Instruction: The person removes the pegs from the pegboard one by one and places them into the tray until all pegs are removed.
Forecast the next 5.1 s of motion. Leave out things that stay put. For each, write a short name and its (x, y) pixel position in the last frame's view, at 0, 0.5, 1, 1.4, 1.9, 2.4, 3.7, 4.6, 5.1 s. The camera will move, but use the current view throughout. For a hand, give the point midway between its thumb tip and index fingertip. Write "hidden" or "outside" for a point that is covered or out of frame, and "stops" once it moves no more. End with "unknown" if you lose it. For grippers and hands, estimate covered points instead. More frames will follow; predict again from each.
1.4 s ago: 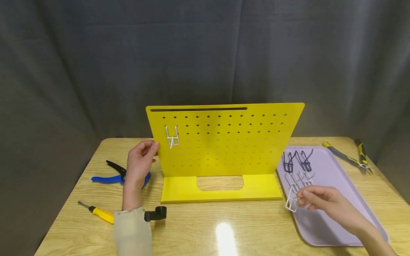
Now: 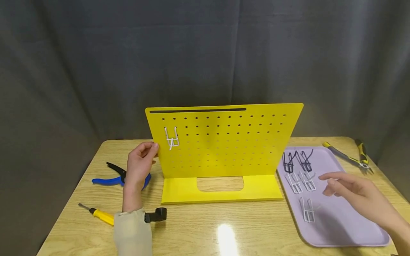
white wire peg hook: (172, 139) (172, 139) (172, 139) (172, 139) (172, 139) (172, 138) (205, 157) (276, 155) (319, 174)
right hand: (317, 180) (258, 158) (206, 159) (180, 151) (168, 151) (170, 149) (207, 168) (276, 165) (318, 177)

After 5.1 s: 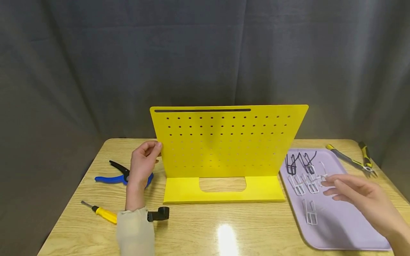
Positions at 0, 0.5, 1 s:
white wire peg hook: (322, 176) (335, 208) (335, 215)
right hand: (321, 179) (334, 201) (333, 206)

